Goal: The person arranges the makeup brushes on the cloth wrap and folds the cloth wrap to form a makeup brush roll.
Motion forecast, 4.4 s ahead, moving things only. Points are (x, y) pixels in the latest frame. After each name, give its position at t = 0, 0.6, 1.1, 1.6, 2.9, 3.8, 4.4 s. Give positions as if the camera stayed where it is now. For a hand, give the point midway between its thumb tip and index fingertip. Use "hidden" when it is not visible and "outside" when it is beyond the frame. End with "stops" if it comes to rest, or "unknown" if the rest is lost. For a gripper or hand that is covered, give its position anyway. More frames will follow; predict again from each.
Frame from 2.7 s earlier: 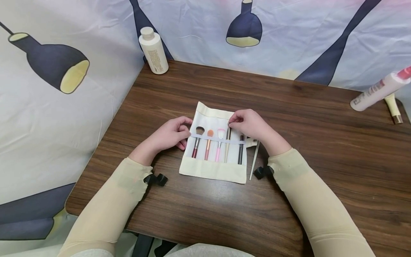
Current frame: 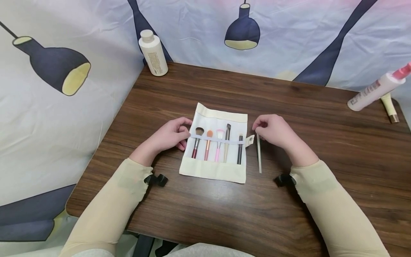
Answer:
thin white makeup brush: (259, 151) (253, 133) (243, 121) (240, 123) (233, 144) (232, 147) (233, 148)
right hand: (251, 129) (252, 112) (246, 99) (240, 102) (229, 126) stops

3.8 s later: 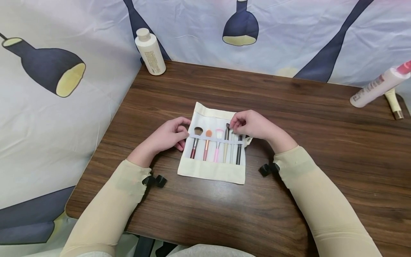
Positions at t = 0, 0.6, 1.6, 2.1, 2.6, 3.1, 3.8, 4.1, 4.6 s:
cream cloth brush wrap: (214, 143) (214, 143) (222, 147) (246, 156) (244, 146) (245, 144) (244, 137) (247, 140) (246, 140)
gold-handled brush with dark angled tip: (225, 143) (225, 143) (232, 144) (248, 145) (245, 134) (245, 133) (245, 132) (246, 136) (245, 137)
thin white makeup brush: (232, 147) (232, 147) (239, 148) (255, 145) (249, 130) (249, 130) (250, 129) (252, 132) (251, 134)
left hand: (185, 130) (185, 129) (190, 143) (218, 171) (225, 172) (209, 167) (205, 152) (206, 143) (208, 137)
right hand: (228, 129) (228, 127) (251, 137) (255, 122) (243, 108) (266, 167) (274, 161) (277, 154) (278, 147)

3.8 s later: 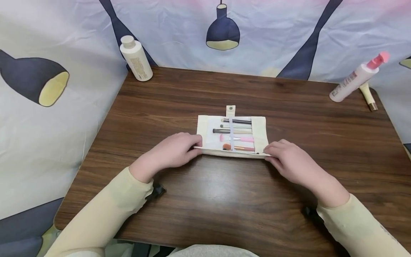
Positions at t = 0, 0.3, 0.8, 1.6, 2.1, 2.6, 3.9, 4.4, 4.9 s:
left hand: (194, 153) (195, 144) (197, 139) (204, 145) (207, 149) (204, 137) (224, 124) (222, 126) (219, 129)
right hand: (261, 158) (264, 151) (265, 144) (252, 148) (255, 150) (255, 143) (238, 122) (231, 115) (228, 122)

